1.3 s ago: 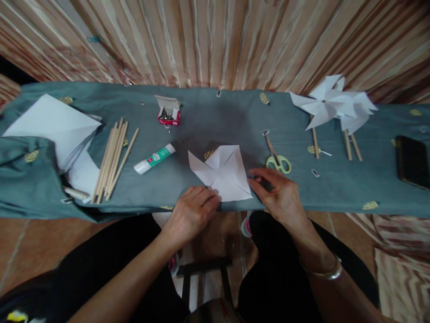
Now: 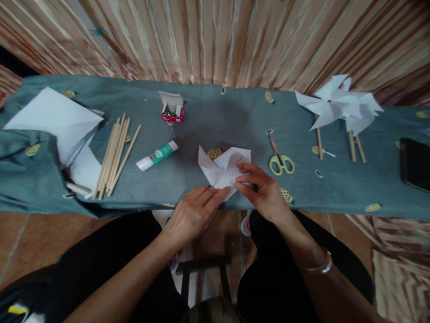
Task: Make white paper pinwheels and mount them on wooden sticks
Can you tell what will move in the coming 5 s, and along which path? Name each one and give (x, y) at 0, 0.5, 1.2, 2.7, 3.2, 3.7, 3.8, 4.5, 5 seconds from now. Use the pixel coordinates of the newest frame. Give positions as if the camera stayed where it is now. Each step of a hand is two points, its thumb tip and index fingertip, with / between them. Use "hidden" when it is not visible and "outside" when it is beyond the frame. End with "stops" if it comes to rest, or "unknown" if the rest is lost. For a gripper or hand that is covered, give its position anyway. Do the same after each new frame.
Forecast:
right hand: (236, 183)/(235, 185) (233, 182)/(233, 185) (233, 181)/(232, 183) (230, 179)/(230, 181) (230, 179)/(230, 181) (230, 179)/(229, 181) (230, 179)/(229, 181) (230, 179)/(227, 181) (231, 179)/(225, 178)

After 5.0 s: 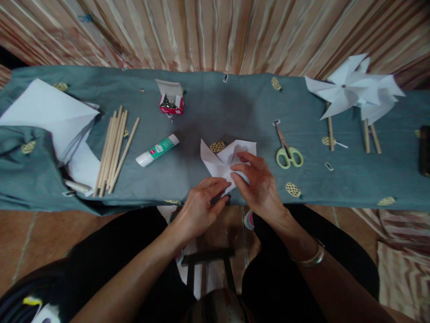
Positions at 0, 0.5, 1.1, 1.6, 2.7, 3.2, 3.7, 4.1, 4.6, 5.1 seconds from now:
left hand: (227, 197)/(234, 186) (226, 196)/(234, 186) (225, 196)/(233, 188) (224, 195)/(231, 187) (226, 195)/(229, 189) (220, 197)/(224, 193) (219, 198)/(225, 193) (223, 201)/(231, 194) (232, 206)/(242, 193) (232, 212)/(242, 206)
right hand: (235, 174)/(229, 172) (237, 180)/(222, 171) (232, 182)/(220, 168) (251, 165)/(242, 147) (264, 166)/(260, 157) (279, 175)/(260, 161) (261, 180)/(254, 172) (252, 177)/(246, 177) (243, 176)/(239, 178) (256, 190)/(244, 188)

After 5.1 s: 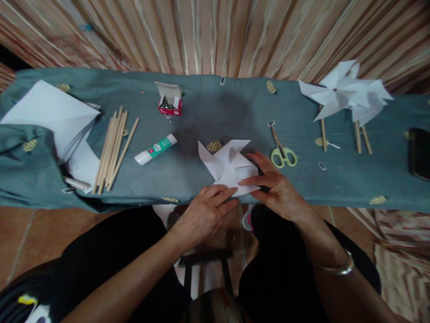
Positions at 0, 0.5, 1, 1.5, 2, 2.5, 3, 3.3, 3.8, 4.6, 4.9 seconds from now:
left hand: (228, 210)/(238, 204) (227, 208)/(238, 195) (228, 204)/(240, 192) (227, 200)/(239, 190) (225, 197)/(237, 189) (225, 191)/(236, 189) (225, 191)/(236, 189) (226, 191)/(236, 189) (225, 191)/(235, 189) (222, 193)/(232, 189) (208, 181)/(216, 180)
right hand: (252, 189)/(239, 186) (239, 178)/(237, 179) (237, 173)/(235, 177) (241, 175)/(239, 178) (241, 181)/(230, 178) (239, 180)/(229, 177) (236, 179)/(227, 173) (236, 178)/(224, 171) (234, 177)/(222, 170) stops

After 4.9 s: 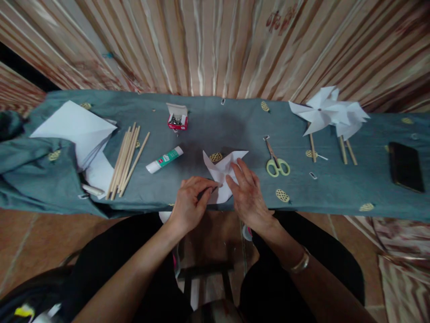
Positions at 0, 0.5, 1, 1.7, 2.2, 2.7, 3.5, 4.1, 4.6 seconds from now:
left hand: (211, 188)/(219, 187) (204, 185)/(209, 183) (216, 183)/(210, 162) (213, 168)/(217, 169) (226, 174)/(225, 169) (234, 184)/(227, 176) (234, 181)/(225, 172) stops
right hand: (236, 187)/(222, 178) (235, 189)/(223, 176) (235, 191)/(225, 178) (235, 185)/(224, 176) (227, 201)/(225, 175) (229, 206)/(227, 179) (247, 182)/(255, 153) (235, 185)/(233, 179) (235, 180)/(232, 179)

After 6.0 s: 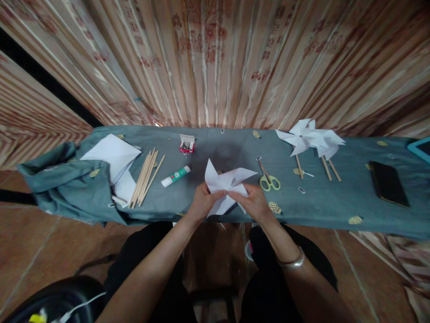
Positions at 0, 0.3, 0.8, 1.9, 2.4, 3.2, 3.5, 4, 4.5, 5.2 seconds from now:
white paper pinwheel: (227, 191) (224, 191) (175, 165) (146, 165) (193, 164) (223, 170) (224, 173) (226, 176) (227, 181) (228, 182)
metal thumbtack: hidden hidden hidden (202, 168) (236, 178) (240, 182) (236, 183) (234, 183) (229, 184) (229, 184)
left hand: (231, 191)/(226, 185) (228, 191)/(223, 184) (179, 166)/(175, 163) (149, 164)/(147, 161) (196, 164)/(192, 162) (226, 170)/(223, 167) (227, 173)/(225, 171) (227, 178)/(227, 177) (230, 183)/(228, 181) (230, 184)/(228, 182)
right hand: (229, 193)/(227, 192) (225, 192)/(224, 192) (228, 179)/(227, 180) (201, 167)/(199, 169) (240, 178)/(242, 176) (243, 185)/(246, 182) (238, 187)/(242, 185) (237, 185)/(233, 186) (232, 187)/(231, 187) (232, 186)/(232, 186)

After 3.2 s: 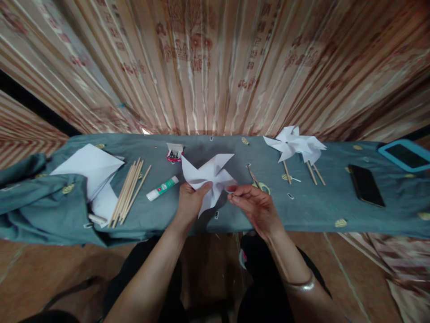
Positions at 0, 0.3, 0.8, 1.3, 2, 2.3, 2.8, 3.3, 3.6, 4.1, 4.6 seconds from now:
white paper pinwheel: (212, 182) (213, 185) (215, 189) (217, 194) (217, 195) (217, 195) (217, 196) (219, 199) stops
metal thumbtack: (229, 196) (225, 197) (223, 196) (218, 198) (219, 197) (218, 198) (219, 199) (220, 200) hidden hidden hidden
left hand: (214, 182)/(212, 179) (216, 185)/(214, 183) (216, 191)/(216, 190) (219, 197)/(217, 194) (219, 197)/(218, 194) (219, 198)/(218, 196) (221, 200)/(219, 192) (221, 200)/(219, 193) stops
right hand: (232, 199)/(236, 195) (227, 201)/(232, 198) (226, 199)/(222, 200) (221, 200)/(221, 201) (221, 199)/(222, 199) (221, 200)/(222, 200) (221, 201)/(222, 200) (228, 196)/(227, 191) (222, 204)/(222, 201) stops

